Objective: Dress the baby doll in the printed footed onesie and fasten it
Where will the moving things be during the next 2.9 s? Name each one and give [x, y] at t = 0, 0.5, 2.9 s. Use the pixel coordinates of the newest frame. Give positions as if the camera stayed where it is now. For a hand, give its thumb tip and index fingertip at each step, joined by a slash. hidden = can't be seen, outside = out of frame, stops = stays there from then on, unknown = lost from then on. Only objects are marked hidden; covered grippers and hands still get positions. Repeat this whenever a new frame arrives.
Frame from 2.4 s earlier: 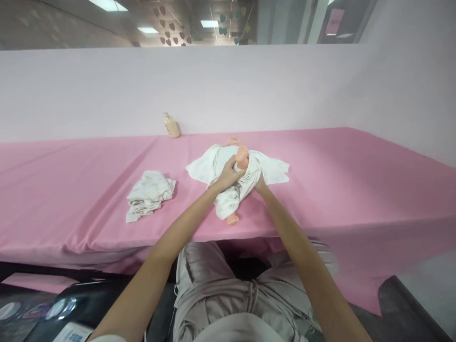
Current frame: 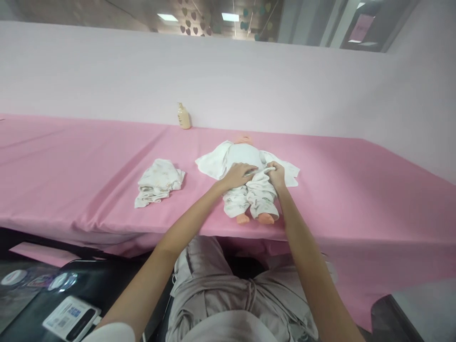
left hand: [254, 174]/[258, 170] [245, 167]/[240, 171] [230, 149]/[225, 156]
right hand: [268, 171]/[270, 170] [274, 172]/[276, 172] [257, 156]/[261, 161]

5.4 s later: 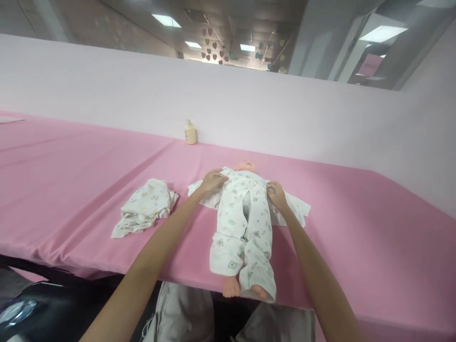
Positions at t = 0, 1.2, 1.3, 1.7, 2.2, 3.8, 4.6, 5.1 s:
right hand: [267, 189]/[266, 190] [277, 188]/[280, 186] [276, 190]/[280, 189] [271, 176]/[271, 171] [252, 178]/[252, 180] [251, 171]/[249, 174] stops

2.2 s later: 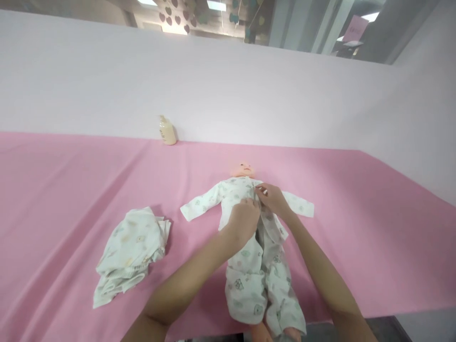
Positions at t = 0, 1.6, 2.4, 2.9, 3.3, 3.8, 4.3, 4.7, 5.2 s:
left hand: [253, 215]/[253, 211] [247, 178]/[248, 177] [245, 177]/[247, 176] [247, 176]/[245, 175] [245, 177]/[245, 173] [251, 185]/[251, 176] [253, 187]/[255, 194] [253, 189]/[255, 191] [253, 189]/[254, 186]
right hand: [256, 189]/[255, 190] [252, 178]/[250, 182] [251, 177]/[248, 180] [250, 178]/[246, 180] [247, 180]/[247, 183] [255, 178]/[253, 179] [256, 192]/[255, 191] [261, 190]/[257, 190] [259, 192]/[253, 192]

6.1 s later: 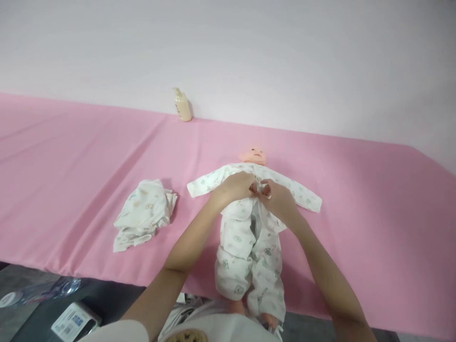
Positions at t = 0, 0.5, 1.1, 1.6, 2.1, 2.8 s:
white printed long-sleeved baby top: [254, 189] [253, 190] [253, 191] [252, 190] [253, 191] [256, 199]
left hand: [253, 195]/[252, 201] [250, 201]/[256, 203] [255, 196]/[256, 198] [254, 196]/[255, 197] [256, 199]/[256, 190] [248, 210]/[255, 193]
right hand: [260, 192]/[260, 188] [264, 200]/[269, 208] [267, 198]/[266, 206] [262, 197]/[258, 200] [258, 199]/[255, 202] unknown

